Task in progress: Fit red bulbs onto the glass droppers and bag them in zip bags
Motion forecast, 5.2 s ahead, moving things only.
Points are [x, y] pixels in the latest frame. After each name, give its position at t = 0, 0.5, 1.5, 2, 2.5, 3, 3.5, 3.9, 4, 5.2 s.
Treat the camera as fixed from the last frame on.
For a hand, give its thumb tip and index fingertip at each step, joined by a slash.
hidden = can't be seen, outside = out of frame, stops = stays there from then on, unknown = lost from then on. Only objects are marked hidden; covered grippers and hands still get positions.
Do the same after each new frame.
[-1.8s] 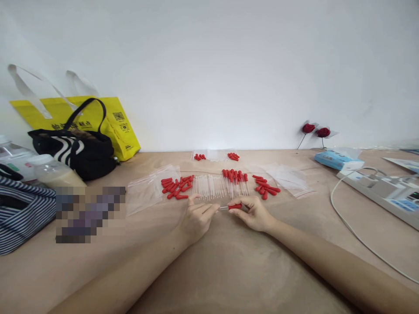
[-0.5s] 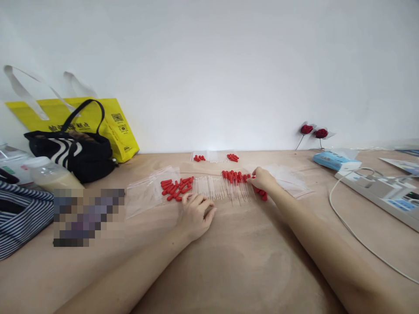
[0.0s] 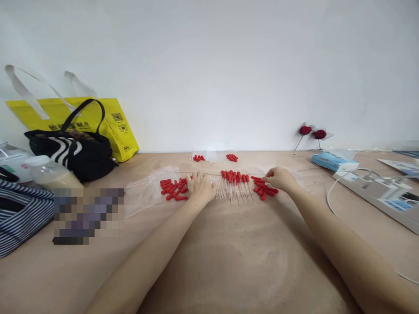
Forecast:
red rubber bulb: [258, 180] [257, 180] [225, 205] [227, 206] [228, 213] [226, 213] [225, 212] [227, 191] [231, 183] [247, 178]
clear glass dropper tube: hidden hidden [211, 206] [214, 207] [215, 212] [214, 212] [213, 211] [215, 203] [221, 198] [250, 191]
left hand: [213, 183]/[208, 183] [211, 183]/[209, 185] [202, 207]/[209, 208] [202, 211]/[215, 209] [201, 213]/[213, 213] [205, 213]/[214, 213] [207, 212]/[215, 212] [211, 211]/[216, 205] [208, 206]/[211, 201] [185, 189]/[187, 188]
right hand: [263, 179]/[266, 180] [260, 185]/[263, 184] [223, 209]/[220, 208] [224, 210]/[222, 211] [224, 216]/[221, 215] [222, 218]/[219, 216] [221, 215]/[218, 213] [220, 198]/[221, 192] [226, 187]/[225, 183] [253, 178]/[256, 180]

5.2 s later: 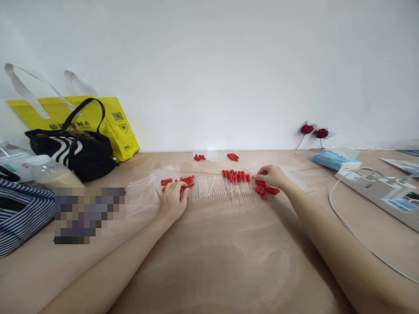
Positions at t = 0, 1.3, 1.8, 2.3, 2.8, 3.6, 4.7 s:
red rubber bulb: hidden [199, 198] [211, 207] [211, 212] [213, 214] [213, 215] [250, 171]
clear glass dropper tube: hidden [223, 190] [224, 206] [224, 213] [224, 214] [225, 214] [255, 182]
left hand: [186, 189]/[187, 188] [200, 199]/[202, 196] [211, 208]/[216, 207] [215, 212]/[216, 215] [217, 213]/[218, 217] [218, 216]/[217, 218] [207, 206]/[209, 195]
right hand: [254, 177]/[257, 179] [225, 192]/[223, 190] [231, 210]/[224, 207] [235, 215]/[223, 212] [233, 217]/[224, 215] [229, 214]/[229, 214] [256, 179]/[255, 177]

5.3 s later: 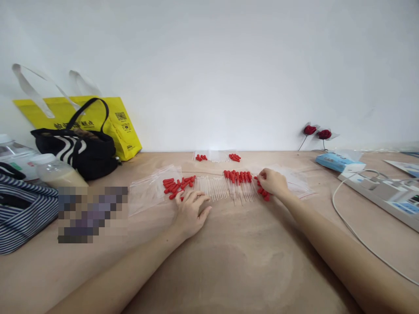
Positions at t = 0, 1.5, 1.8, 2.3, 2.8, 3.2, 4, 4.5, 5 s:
red rubber bulb: hidden [235, 192] [232, 208] [231, 212] [231, 213] [231, 210] [232, 211] [231, 198] [253, 171]
clear glass dropper tube: hidden [218, 202] [217, 210] [218, 211] [219, 214] [219, 211] [219, 213] [218, 207] [253, 186]
left hand: [208, 207]/[210, 202] [217, 202]/[214, 205] [213, 211]/[215, 213] [213, 212]/[218, 214] [215, 214]/[219, 216] [216, 213]/[219, 212] [214, 214]/[215, 218] [214, 211]/[216, 216] [215, 213]/[217, 212]
right hand: [260, 177]/[260, 179] [240, 195]/[232, 190] [232, 212]/[229, 211] [229, 215]/[224, 213] [227, 216]/[224, 215] [228, 214]/[225, 213] [228, 215]/[225, 216] [225, 208]/[225, 198] [248, 174]/[250, 170]

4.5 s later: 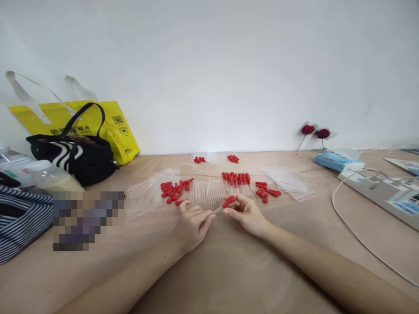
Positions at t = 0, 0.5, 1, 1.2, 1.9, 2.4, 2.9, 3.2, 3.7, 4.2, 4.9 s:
red rubber bulb: [229, 201] [251, 172] [249, 176] [248, 177] hidden hidden hidden hidden hidden hidden hidden
clear glass dropper tube: [216, 210] [253, 187] [251, 190] [251, 190] hidden hidden hidden hidden hidden hidden hidden
red rubber bulb: hidden hidden hidden hidden [260, 180] [232, 207] [227, 209] [228, 210] [230, 216] [227, 216] [224, 218]
clear glass dropper tube: hidden hidden hidden hidden hidden [210, 208] [212, 210] [214, 210] [216, 216] stops
left hand: [212, 215]/[214, 220] [213, 217]/[215, 216] [213, 217]/[215, 218] [209, 209]/[209, 209] [208, 184]/[205, 189] [204, 210]/[209, 211] [205, 211]/[210, 213] [208, 213]/[214, 213] [209, 217]/[213, 218] [216, 216]/[219, 214] [216, 217]/[217, 220]
right hand: [223, 212]/[223, 201] [247, 176]/[249, 172] [238, 176]/[244, 170] [252, 174]/[254, 171] [260, 180]/[263, 182] [233, 211]/[227, 208] [225, 214]/[220, 212] [225, 214]/[221, 212] [226, 220]/[221, 219] [226, 218]/[222, 214] [224, 219]/[221, 218]

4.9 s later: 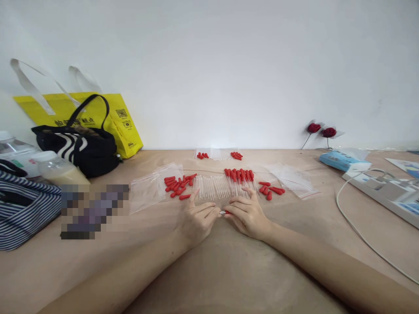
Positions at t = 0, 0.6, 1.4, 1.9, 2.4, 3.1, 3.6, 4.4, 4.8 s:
red rubber bulb: [227, 213] [230, 208] [252, 166] [251, 174] hidden hidden hidden hidden hidden
clear glass dropper tube: [220, 213] [218, 212] [253, 180] [254, 187] hidden hidden hidden hidden hidden
red rubber bulb: hidden hidden hidden [264, 184] [265, 186] [236, 194] [230, 205] [229, 206] [230, 209]
left hand: [219, 212]/[220, 215] [219, 210]/[221, 210] [216, 207]/[219, 205] [203, 196]/[203, 196] [204, 180]/[199, 182] [213, 201]/[215, 203] [212, 205]/[218, 206] [214, 208]/[218, 208] [216, 207]/[215, 210]
right hand: [227, 214]/[225, 213] [229, 214]/[228, 204] [250, 170]/[249, 167] [260, 178]/[263, 178] [260, 186]/[265, 186] [235, 195]/[231, 193] [227, 209]/[224, 207] [223, 209]/[223, 209] [226, 212]/[224, 210]

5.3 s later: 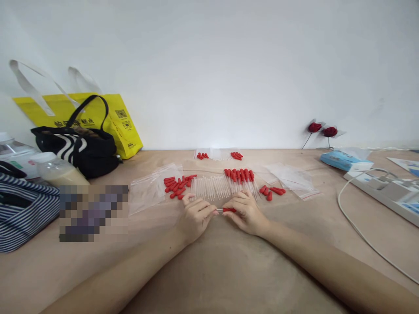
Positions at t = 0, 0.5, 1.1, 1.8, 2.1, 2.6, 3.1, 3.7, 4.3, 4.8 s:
red rubber bulb: [229, 210] [234, 190] [251, 169] [251, 173] hidden hidden hidden hidden hidden hidden
clear glass dropper tube: [217, 210] [220, 202] [255, 183] [254, 187] hidden hidden hidden hidden hidden hidden
red rubber bulb: hidden hidden hidden hidden [276, 185] [276, 186] [273, 182] [263, 173] [232, 204] [229, 209]
clear glass dropper tube: hidden hidden hidden hidden hidden hidden hidden [217, 166] [216, 207] [216, 209]
left hand: [217, 209]/[217, 213] [214, 208]/[219, 208] [213, 206]/[217, 211] [217, 179]/[215, 175] [227, 175]/[222, 171] [227, 178]/[222, 175] [228, 177]/[222, 175] [218, 169]/[218, 173] [209, 208]/[214, 209] [209, 209]/[217, 210]
right hand: [225, 214]/[223, 211] [232, 191]/[232, 185] [249, 171]/[252, 168] [277, 188]/[276, 188] [277, 192]/[275, 191] [274, 196]/[275, 193] [268, 190]/[273, 190] [258, 175]/[261, 179] [230, 208]/[226, 207] [227, 212]/[224, 213]

